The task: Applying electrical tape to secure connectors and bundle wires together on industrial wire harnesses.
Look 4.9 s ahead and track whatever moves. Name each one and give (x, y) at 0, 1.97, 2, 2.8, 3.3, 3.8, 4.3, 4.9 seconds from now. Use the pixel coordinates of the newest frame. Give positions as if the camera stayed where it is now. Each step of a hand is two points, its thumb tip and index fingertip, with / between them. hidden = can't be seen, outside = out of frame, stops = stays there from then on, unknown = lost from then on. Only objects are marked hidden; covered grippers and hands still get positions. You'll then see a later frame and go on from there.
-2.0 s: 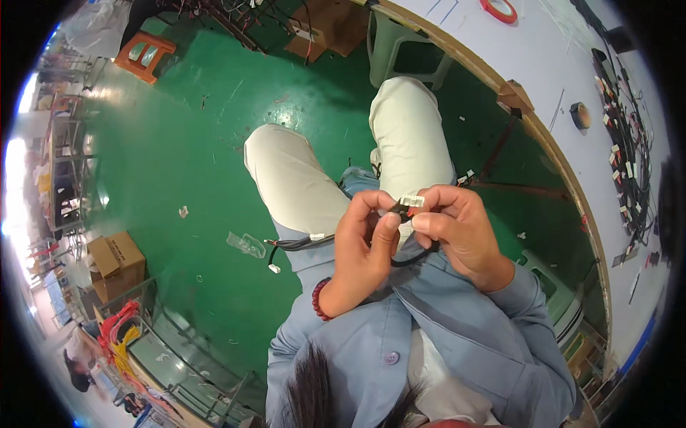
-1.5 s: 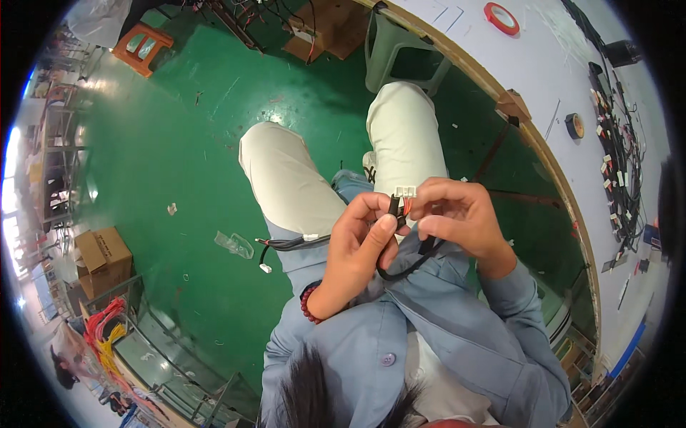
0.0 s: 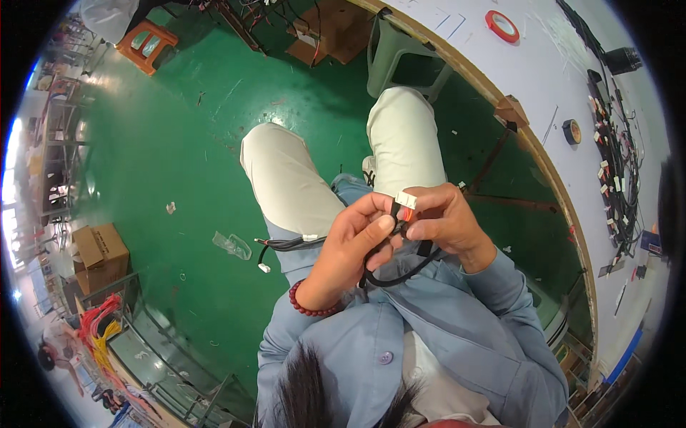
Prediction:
black wire harness with white connectors: (399, 278) (404, 214) (404, 214) (383, 212) (390, 207) (403, 205) (398, 214) (383, 186)
left hand: (388, 217)/(396, 213) (383, 205)/(348, 161) (387, 207)/(356, 163) (313, 167)/(342, 161) (339, 181)/(355, 173) (339, 181)/(373, 176) (347, 190)/(358, 171) (196, 231)/(193, 221)
right hand: (411, 236)/(401, 218) (408, 173)/(382, 159) (411, 175)/(383, 161) (403, 217)/(391, 211) (421, 206)/(412, 209) (442, 193)/(439, 211) (430, 213)/(430, 212) (464, 190)/(458, 179)

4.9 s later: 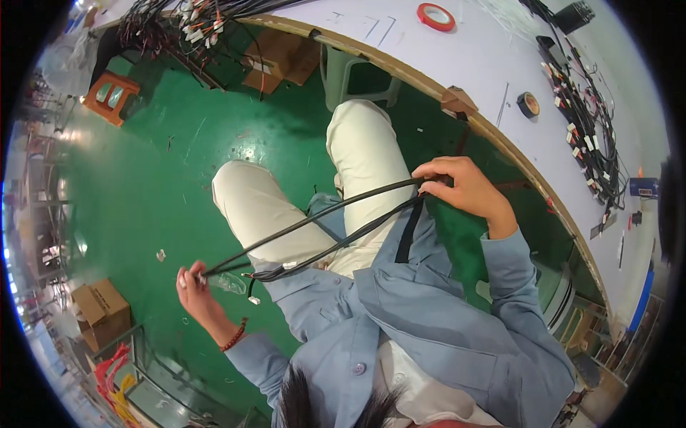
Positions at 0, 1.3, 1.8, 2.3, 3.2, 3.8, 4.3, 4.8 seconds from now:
black wire harness with white connectors: (348, 201) (366, 206) (373, 197) (377, 197) (396, 208) (416, 207) (404, 213) (399, 221)
left hand: (185, 275)/(181, 265) (357, 196)/(374, 193) (363, 212)/(375, 188) (365, 211)/(376, 194) (375, 216)/(391, 197) (406, 214)/(414, 177) (398, 224)/(401, 191) (394, 231)/(401, 188)
right hand: (428, 189)/(420, 180) (409, 187)/(399, 192) (394, 180)/(382, 176) (402, 186)/(384, 180) (426, 192)/(425, 192) (439, 197)/(434, 193) (428, 205)/(425, 207) (426, 215)/(420, 209)

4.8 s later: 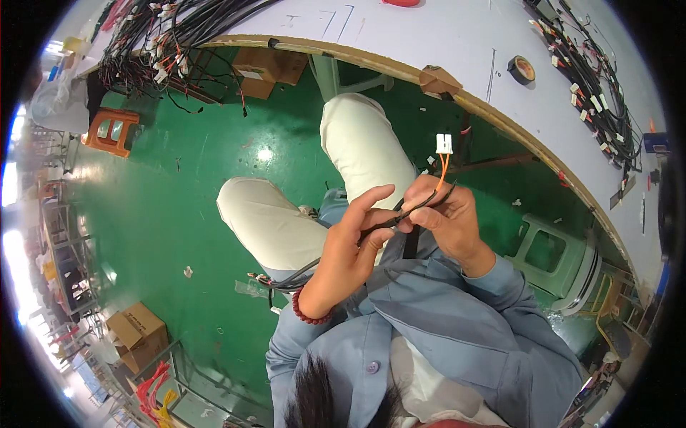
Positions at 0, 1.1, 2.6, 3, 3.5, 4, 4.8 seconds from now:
black wire harness with white connectors: (390, 223) (389, 219) (380, 217) (376, 213) (372, 201) (371, 217) (380, 219)
black electrical tape roll: (521, 71) (521, 71) (393, 208) (391, 204) (394, 208) (385, 217) (387, 207)
left hand: (389, 232)/(388, 188) (381, 217)/(388, 219) (373, 225)/(379, 235) (380, 223)/(380, 226) (364, 206)/(363, 199) (367, 215)/(376, 228) (379, 227)/(382, 240)
right hand: (417, 214)/(410, 208) (443, 188)/(444, 183) (404, 228)/(378, 202) (405, 232)/(380, 194) (404, 217)/(393, 177) (412, 212)/(392, 168) (400, 234)/(375, 204)

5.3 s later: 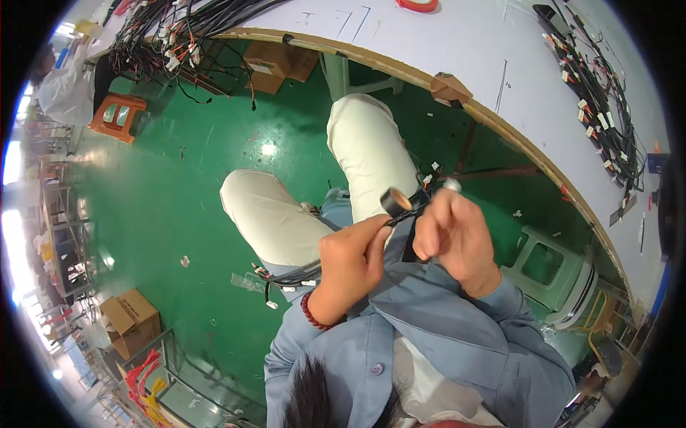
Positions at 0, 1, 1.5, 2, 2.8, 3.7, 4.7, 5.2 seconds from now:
black wire harness with white connectors: (390, 223) (385, 223) (381, 222) (340, 248) (369, 213) (369, 227) (364, 236) (364, 236)
black electrical tape roll: (396, 202) (390, 207) (395, 219) (451, 171) (527, 96) stops
black wire harness with white connectors: hidden hidden hidden hidden hidden (644, 153) (604, 104) (607, 88)
left hand: (378, 227)/(380, 218) (378, 230)/(379, 222) (378, 230)/(378, 235) (322, 199)/(325, 200) (350, 234)/(353, 218) (347, 223)/(351, 209) (347, 223)/(350, 208) (343, 220)/(345, 204)
right hand: (441, 206)/(422, 223) (441, 227)/(413, 225) (386, 233)/(370, 217) (438, 293)/(429, 299) (550, 114)/(565, 82) (650, 159)/(650, 151) (590, 93)/(595, 93) (611, 76)/(612, 72)

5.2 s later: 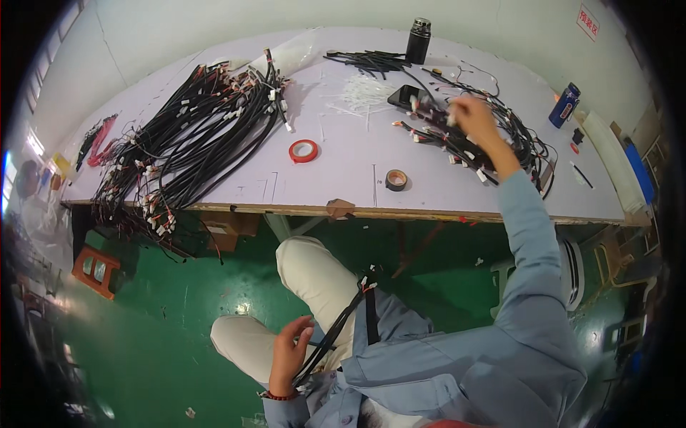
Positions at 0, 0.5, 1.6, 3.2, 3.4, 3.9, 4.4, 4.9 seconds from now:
black wire harness with white connectors: (456, 120) (458, 152) (289, 387) (321, 351) (326, 353) (315, 337) (321, 339) (326, 320)
left hand: (310, 330)/(308, 319) (340, 318)/(340, 298) (192, 355)/(202, 351) (311, 326)/(300, 319) (324, 336)/(307, 330) (304, 327)/(305, 323) (320, 337)/(312, 325) (322, 319)/(312, 313)
right hand: (453, 108)/(453, 104) (467, 163)/(461, 148) (462, 246)/(452, 223) (311, 317)/(306, 316) (321, 326)/(318, 325) (313, 325)/(311, 326) (317, 324)/(315, 322) (397, 197)/(385, 168)

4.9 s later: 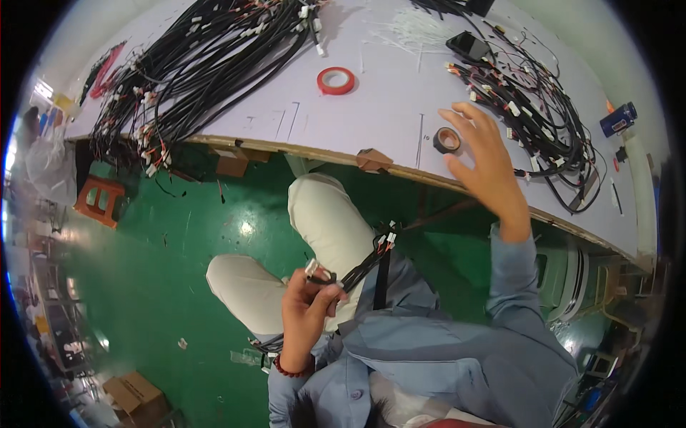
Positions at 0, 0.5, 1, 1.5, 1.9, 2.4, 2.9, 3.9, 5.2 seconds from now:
black electrical tape roll: (447, 140) (400, 226) (358, 279) (349, 282) (348, 289) (354, 297) (354, 299) (348, 299) (343, 286)
black wire harness with white connectors: (339, 287) (336, 277) (329, 287) (336, 296) (335, 299) (344, 306) (345, 307) (332, 302) (312, 297)
left hand: (334, 285)/(325, 276) (330, 276)/(323, 267) (328, 286)/(320, 275) (340, 303)/(341, 287) (337, 304)/(332, 284) (346, 316)/(344, 293) (347, 318)/(346, 294) (335, 311)/(332, 293) (326, 299)/(305, 290)
right hand: (455, 162)/(451, 122) (391, 224)/(391, 224) (348, 265)/(350, 276) (350, 289)/(337, 266) (359, 303)/(346, 272) (368, 312)/(352, 278) (374, 316)/(343, 287) (361, 322)/(333, 296) (338, 295)/(332, 286)

